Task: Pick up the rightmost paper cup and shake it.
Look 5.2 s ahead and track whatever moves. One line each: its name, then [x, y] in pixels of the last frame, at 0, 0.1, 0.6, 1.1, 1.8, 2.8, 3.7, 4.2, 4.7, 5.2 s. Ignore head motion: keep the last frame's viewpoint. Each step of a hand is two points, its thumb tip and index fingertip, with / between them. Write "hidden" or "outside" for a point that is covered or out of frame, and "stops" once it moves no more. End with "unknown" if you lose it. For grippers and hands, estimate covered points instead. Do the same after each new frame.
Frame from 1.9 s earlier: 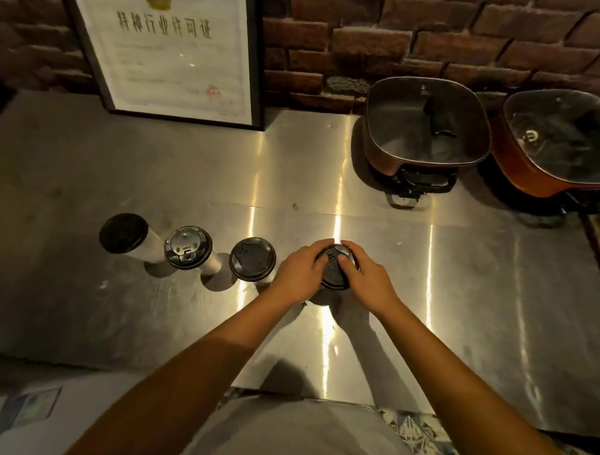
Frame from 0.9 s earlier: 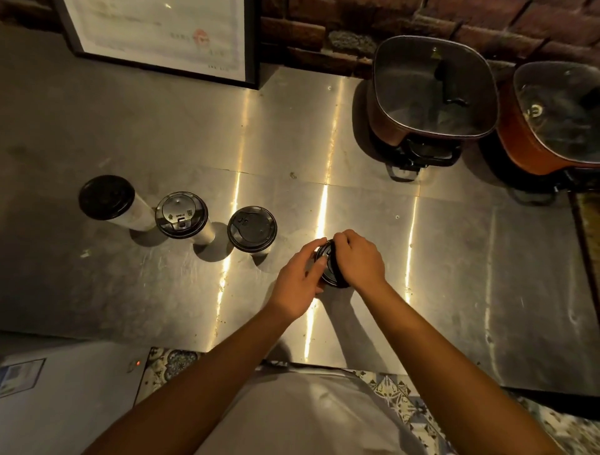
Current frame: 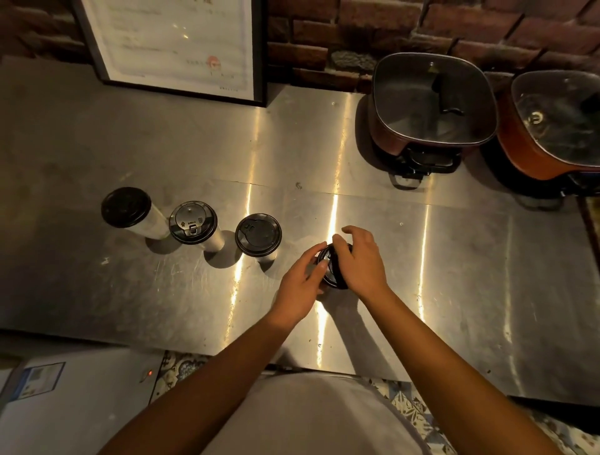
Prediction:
white paper cup with black lid: [332, 267] [335, 263] [353, 245] [276, 243] [210, 252] [190, 253] [200, 254] [191, 250] [174, 263] [182, 257]
left hand: [325, 259]/[327, 239] [323, 258]/[328, 240] [317, 245]/[328, 232] [252, 248]/[254, 205] [197, 225]/[210, 213] [196, 222]/[208, 199] [219, 256]/[221, 207] [203, 220]/[216, 195] [211, 209]/[224, 223] [218, 243]/[213, 220]
right hand: [337, 236]/[341, 229] [332, 251]/[337, 231] [351, 248]/[366, 209] [349, 215]/[339, 186] [309, 208]/[287, 207] [302, 211]/[293, 199] [308, 207]/[292, 194] [297, 215]/[298, 190] [250, 254]/[267, 206] [310, 215]/[294, 201]

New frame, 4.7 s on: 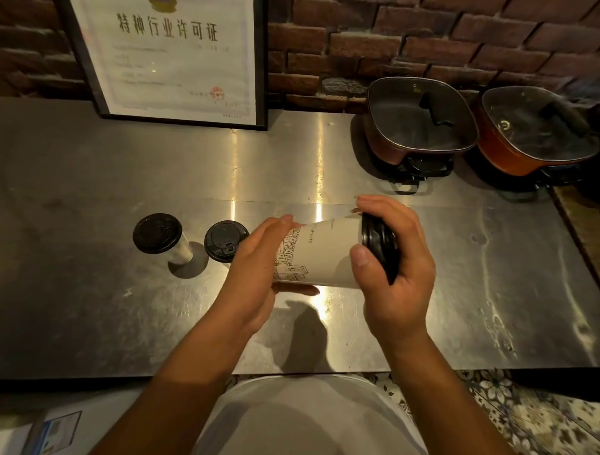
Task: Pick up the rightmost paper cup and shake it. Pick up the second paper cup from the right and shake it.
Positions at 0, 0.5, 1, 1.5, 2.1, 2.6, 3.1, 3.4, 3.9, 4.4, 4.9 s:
white paper cup with black lid: [331, 251] [335, 246] [335, 247] [323, 251] [351, 240] [391, 246] [392, 247] [394, 246] [385, 250] stops
left hand: [289, 218]/[306, 228] [319, 242]/[307, 224] [320, 250]/[319, 215] [278, 221]/[298, 232] [323, 212]/[332, 199] [377, 241]/[380, 221] [378, 242]/[380, 225] [379, 238]/[381, 221] [365, 256]/[366, 234] [283, 258]/[281, 239] [280, 250]/[279, 233]
right hand: [355, 247]/[359, 206] [382, 213]/[363, 203] [376, 211]/[356, 204] [347, 240]/[360, 186] [377, 235]/[388, 188] [406, 245]/[402, 224] [405, 245]/[401, 226] [404, 243]/[401, 225] [414, 233]/[421, 213] [349, 225]/[349, 198] [304, 249]/[302, 231]

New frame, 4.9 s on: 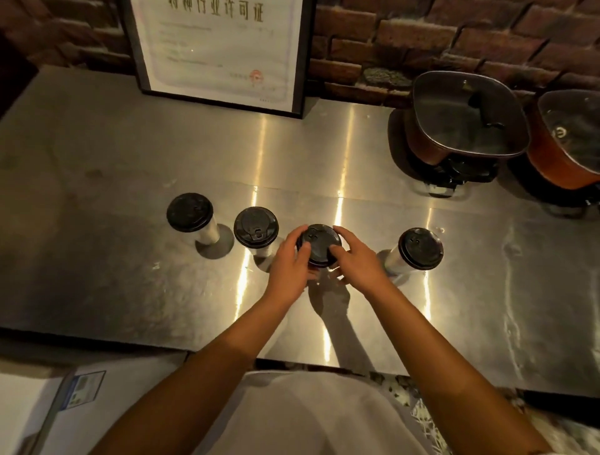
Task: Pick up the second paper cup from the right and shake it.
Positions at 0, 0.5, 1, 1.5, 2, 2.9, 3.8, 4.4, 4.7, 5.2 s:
white paper cup with black lid: [319, 247] [322, 271] [317, 273] [321, 277] [325, 247] [412, 236] [388, 217] [404, 230] [404, 233] [394, 236]
left hand: [308, 242]/[309, 224] [307, 260]/[311, 248] [307, 261]/[311, 250] [297, 263]/[308, 260] [298, 223]/[306, 212] [397, 225]/[393, 202] [334, 187]/[343, 204] [350, 185]/[364, 201] [388, 228]/[383, 202] [375, 227]/[385, 201]
right hand: [332, 244]/[331, 225] [337, 249]/[337, 237] [325, 240]/[322, 258] [315, 250]/[328, 252] [379, 208]/[354, 205] [483, 197]/[450, 185] [455, 207]/[448, 165] [486, 207]/[460, 181] [463, 201]/[439, 191] [443, 203]/[424, 198]

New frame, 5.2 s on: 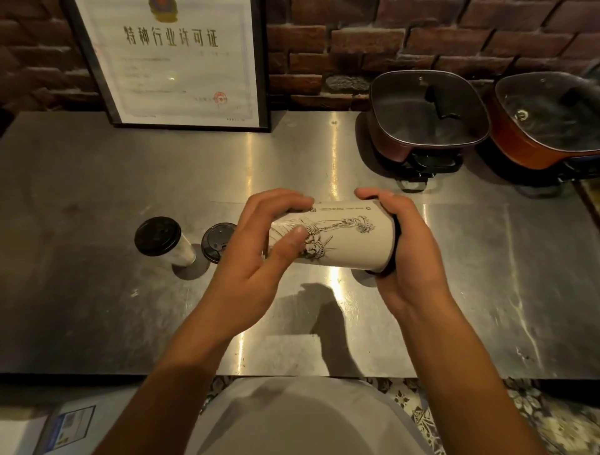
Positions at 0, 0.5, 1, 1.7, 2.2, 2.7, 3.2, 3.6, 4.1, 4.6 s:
white paper cup with black lid: [335, 235] [334, 231] [324, 234] [326, 241] [314, 244] [319, 249] [311, 252] [317, 251] [322, 252] [319, 256]
left hand: [301, 229]/[310, 202] [299, 237]/[296, 187] [287, 213]/[290, 196] [295, 240]/[292, 200] [255, 216]/[283, 232] [302, 237]/[301, 208] [299, 243]/[303, 224] [305, 244]/[309, 229] [311, 244]/[314, 228] [270, 253]/[270, 234]
right hand: [375, 198]/[357, 194] [382, 194]/[364, 187] [376, 198]/[362, 183] [373, 204]/[351, 195] [357, 243]/[353, 192] [315, 256]/[333, 199] [324, 249]/[321, 228] [330, 246]/[328, 227] [336, 248]/[334, 229] [321, 243]/[326, 216]

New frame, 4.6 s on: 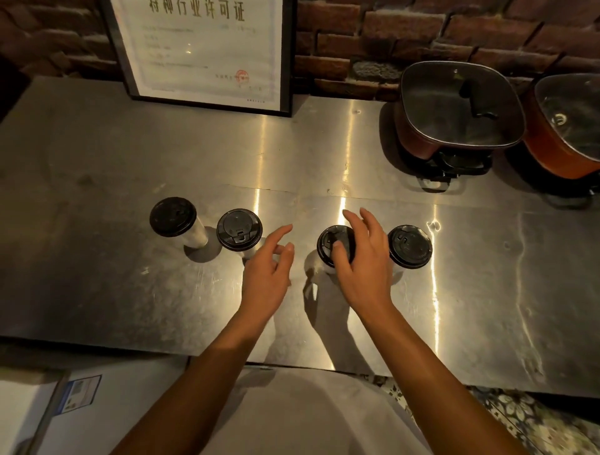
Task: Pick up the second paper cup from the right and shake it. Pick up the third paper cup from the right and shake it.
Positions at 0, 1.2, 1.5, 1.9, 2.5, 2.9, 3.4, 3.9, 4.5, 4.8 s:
white paper cup with black lid: [241, 234] [195, 250] [190, 251] [189, 253] [151, 242] [114, 239] [217, 291] [256, 245] [200, 261] [187, 282]
left hand: [288, 245]/[289, 225] [219, 243]/[226, 231] [211, 245]/[221, 232] [214, 245]/[226, 237] [197, 229]/[206, 218] [202, 239]/[202, 192] [246, 245]/[250, 221] [250, 224]/[249, 176] [210, 209]/[239, 207] [227, 269]/[220, 199]
right hand: [341, 239]/[348, 212] [241, 233]/[243, 229] [235, 228]/[240, 240] [231, 227]/[242, 238] [244, 207]/[235, 215] [262, 211]/[265, 198] [316, 217]/[303, 215] [337, 214]/[341, 176] [302, 227]/[322, 166] [321, 210]/[310, 198]

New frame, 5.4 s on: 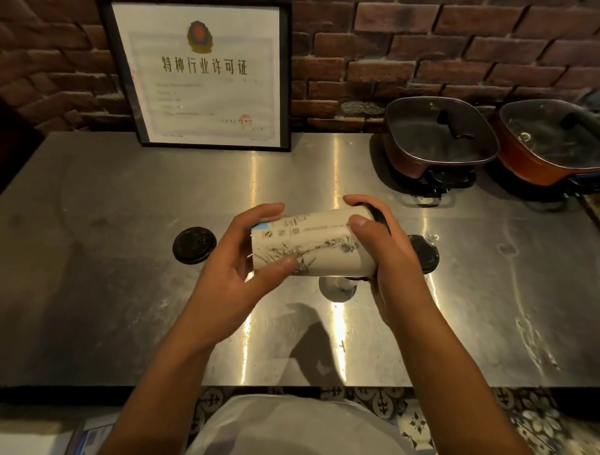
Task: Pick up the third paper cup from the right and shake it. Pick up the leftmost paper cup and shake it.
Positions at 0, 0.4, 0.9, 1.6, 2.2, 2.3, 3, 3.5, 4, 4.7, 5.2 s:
white paper cup with black lid: [317, 244] [306, 212] [298, 238] [304, 237] [310, 242] [308, 247] [295, 261] [301, 263] [285, 259] [272, 262] [233, 242]
left hand: [294, 263]/[281, 214] [248, 184]/[270, 201] [268, 214]/[277, 210] [269, 224]/[277, 217] [279, 229]/[281, 220] [263, 228]/[279, 234] [256, 240]/[271, 246] [285, 258]/[286, 233] [268, 249]/[272, 236] [259, 255]/[262, 244] [146, 235]/[150, 221]
right hand: [351, 222]/[344, 199] [336, 196]/[340, 153] [335, 201]/[320, 199] [347, 216]/[335, 191] [351, 209]/[331, 211] [343, 226]/[335, 199] [310, 261]/[313, 212] [284, 281]/[298, 233] [299, 258]/[301, 235] [286, 258]/[293, 243] [216, 226]/[223, 203]

